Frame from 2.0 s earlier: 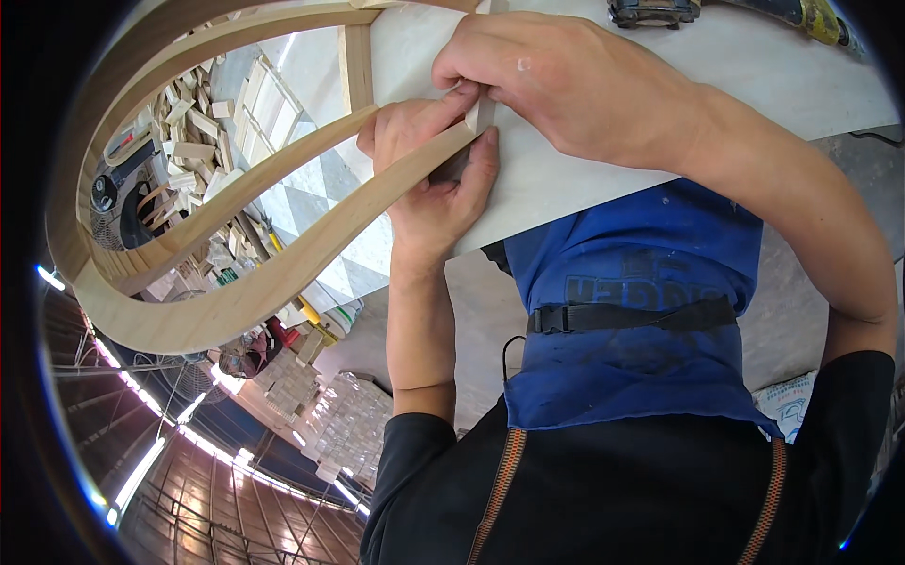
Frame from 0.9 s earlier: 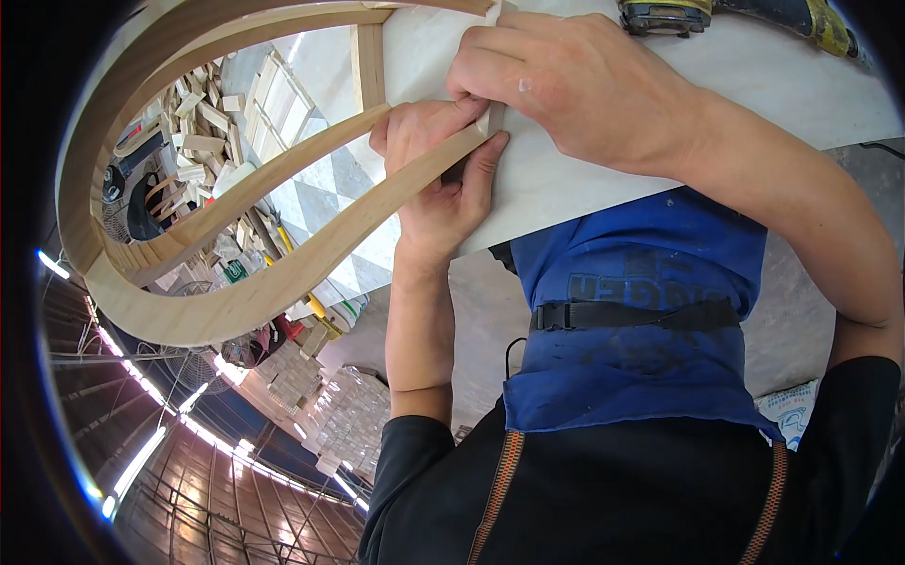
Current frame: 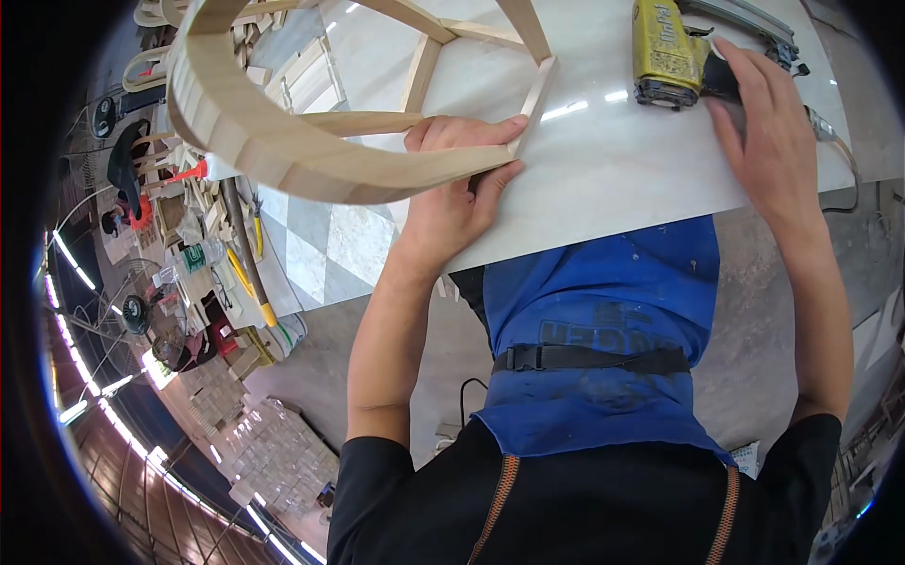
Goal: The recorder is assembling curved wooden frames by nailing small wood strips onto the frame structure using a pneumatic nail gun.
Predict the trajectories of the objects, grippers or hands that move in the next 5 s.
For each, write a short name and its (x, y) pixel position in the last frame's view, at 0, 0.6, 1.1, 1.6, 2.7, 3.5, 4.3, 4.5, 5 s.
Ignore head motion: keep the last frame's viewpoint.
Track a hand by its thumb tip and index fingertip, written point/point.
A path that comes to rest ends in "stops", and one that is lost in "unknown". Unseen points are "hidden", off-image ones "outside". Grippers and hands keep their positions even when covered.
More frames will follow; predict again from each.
curved wooden frame with base strips: (332, 99) (377, 102) (350, 99) (351, 107) (379, 103) (410, 203) (348, 50) (354, 34) (368, 1)
small wood strip: (533, 102) (530, 118) (539, 108) (537, 107) (512, 122) hidden (564, 77) (567, 69) (581, 46)
yellow pneumatic nail gun: (703, 59) (723, 203) (640, 190) (636, 186) (609, 204) (733, 257) (751, 113) (751, 104) (706, 91)
left hand: (513, 166)/(521, 129) (508, 175)/(517, 141) (522, 166)/(532, 132) (521, 172)/(526, 133) (493, 194)/(501, 161) (444, 294)/(471, 261) (566, 51)/(569, 15) (575, 35)/outside (588, 22)/outside
right hand: (731, 103)/(724, 41) (715, 252)/(681, 200) (622, 200)/(596, 199) (619, 197)/(597, 199) (594, 224)/(579, 234) (758, 277)/(755, 234) (765, 117)/(755, 64) (764, 110)/(754, 60) (715, 102)/(690, 54)

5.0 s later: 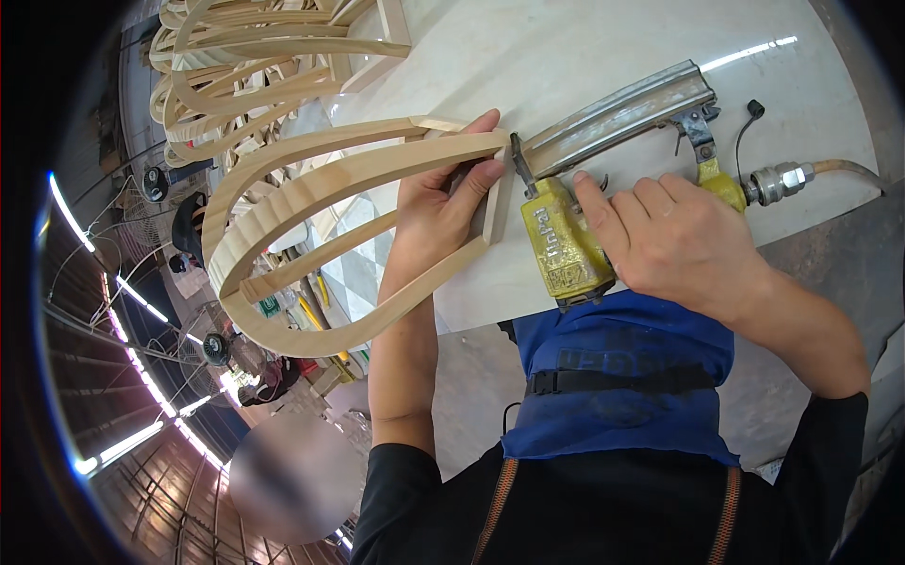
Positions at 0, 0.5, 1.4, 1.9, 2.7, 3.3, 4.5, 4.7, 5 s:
curved wooden frame with base strips: (337, 226) (334, 224) (356, 207) (361, 207) (352, 215) (351, 252) (357, 86) (344, 75) (334, 71)
small wood strip: (496, 191) (498, 187) (511, 176) (514, 175) (509, 178) (469, 249) hidden hidden hidden
yellow pneumatic nail gun: (608, 205) (607, 200) (619, 207) (617, 208) (618, 202) (653, 152) (552, 273) stops
left hand: (498, 165)/(494, 124) (499, 164)/(497, 121) (511, 154)/(507, 112) (514, 151)/(511, 108) (510, 152)/(509, 110) (461, 220)/(460, 176) (417, 363)/(404, 359) (419, 359)/(406, 355) (420, 350)/(407, 345)
right hand: (625, 206)/(589, 169) (622, 202)/(586, 165) (636, 189)/(608, 164) (640, 185)/(613, 160) (641, 181)/(624, 160) (676, 229)/(631, 174) (452, 117)/(465, 100) (422, 98)/(434, 82) (406, 82)/(392, 45)

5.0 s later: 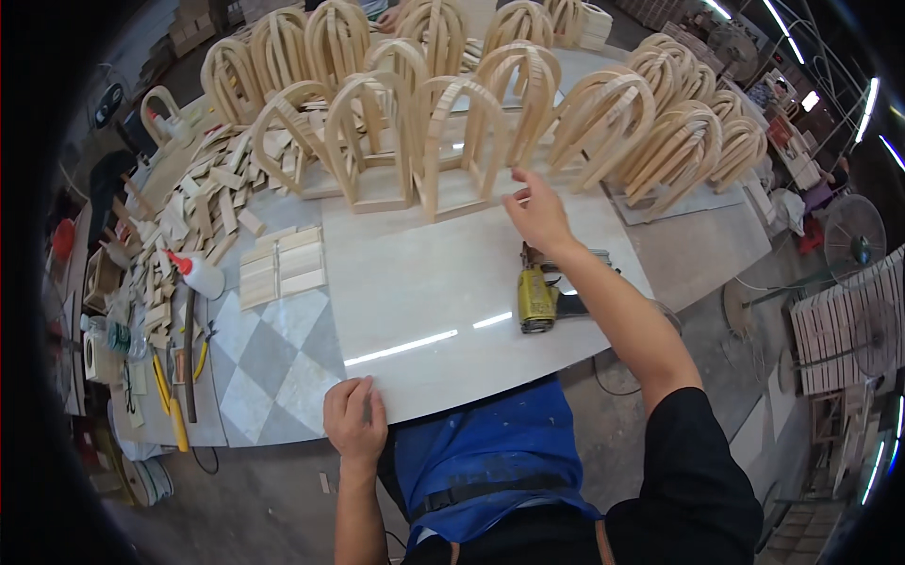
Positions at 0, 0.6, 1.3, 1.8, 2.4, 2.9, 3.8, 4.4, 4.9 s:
yellow pneumatic nail gun: (549, 292) (549, 292) (549, 292) (549, 292) (582, 279) (608, 268) stops
curved wooden frame with open legs: (601, 124) (615, 147) (582, 184) (418, 279) (422, 256) (422, 256) (422, 253) (421, 247) (432, 243)
small wood strip: hidden hidden hidden (262, 297) (503, 376) (525, 361) (503, 311) (498, 305) (503, 303)
left hand: (373, 396)/(370, 382) (366, 413)/(362, 400) (261, 347)/(257, 329) (258, 312)/(264, 302) (487, 389)/(494, 372) (508, 371)/(512, 352) (481, 343)/(483, 320) (482, 338)/(488, 319) (489, 337)/(495, 315)
right hand: (510, 198)/(513, 178) (656, 145)/(663, 138) (712, 220)/(704, 180) (467, 350)/(470, 313) (591, 307)/(585, 280) (532, 370)/(525, 350) (511, 323)/(504, 312) (504, 317)/(498, 308) (507, 313)/(504, 308)

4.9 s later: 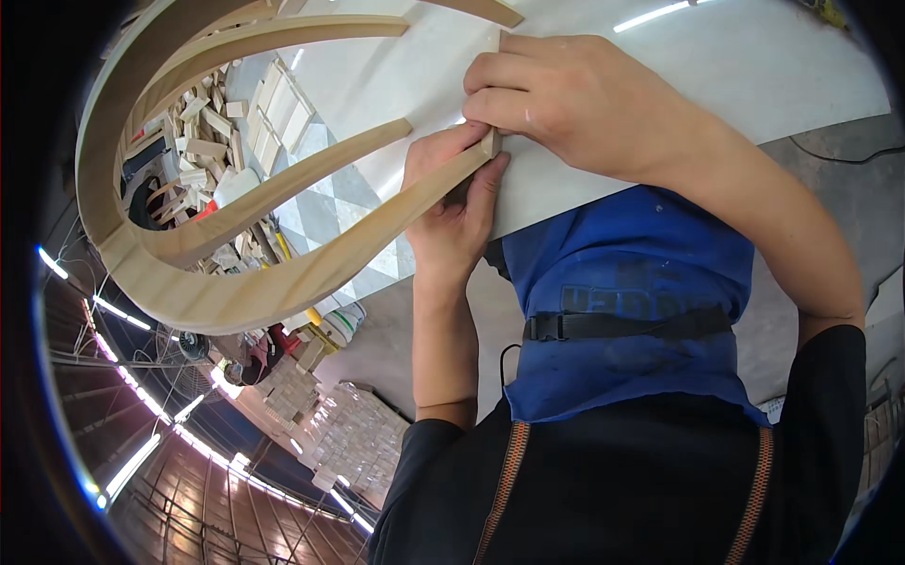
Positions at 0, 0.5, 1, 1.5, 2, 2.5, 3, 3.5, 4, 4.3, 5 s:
yellow pneumatic nail gun: (806, 7) (806, 7) (806, 7) (806, 7) (806, 7) (806, 7) (806, 7) (806, 7) (806, 7) (806, 7) (720, 25)
curved wooden frame with open legs: (247, 162) (242, 172) (251, 175) (270, 175) (268, 140) (259, 142) (254, 119) (249, 134) (247, 137) (258, 140) (318, 162)
small wood strip: (496, 93) (494, 94) (490, 101) (475, 118) (550, 105) (503, 103) (502, 80) (492, 79) (495, 78) (498, 102) (485, 116)
left hand: (503, 164)/(485, 129) (500, 162)/(489, 129) (497, 169)/(478, 138) (478, 188)/(455, 162) (391, 197)/(356, 178) (492, 161)/(466, 136) (493, 149)/(474, 121) (491, 145)/(469, 113) (498, 149)/(479, 117) (496, 152)/(483, 126) (482, 188)/(476, 165)
right hand: (511, 113)/(496, 109) (505, 114)/(498, 109) (502, 122)/(491, 127) (488, 141)/(475, 141) (563, 132)/(533, 114) (541, 97)/(508, 85) (530, 95)/(500, 89) (511, 99)/(485, 92) (511, 107)/(484, 100) (536, 110)/(469, 96) (762, 76)/(745, 18)

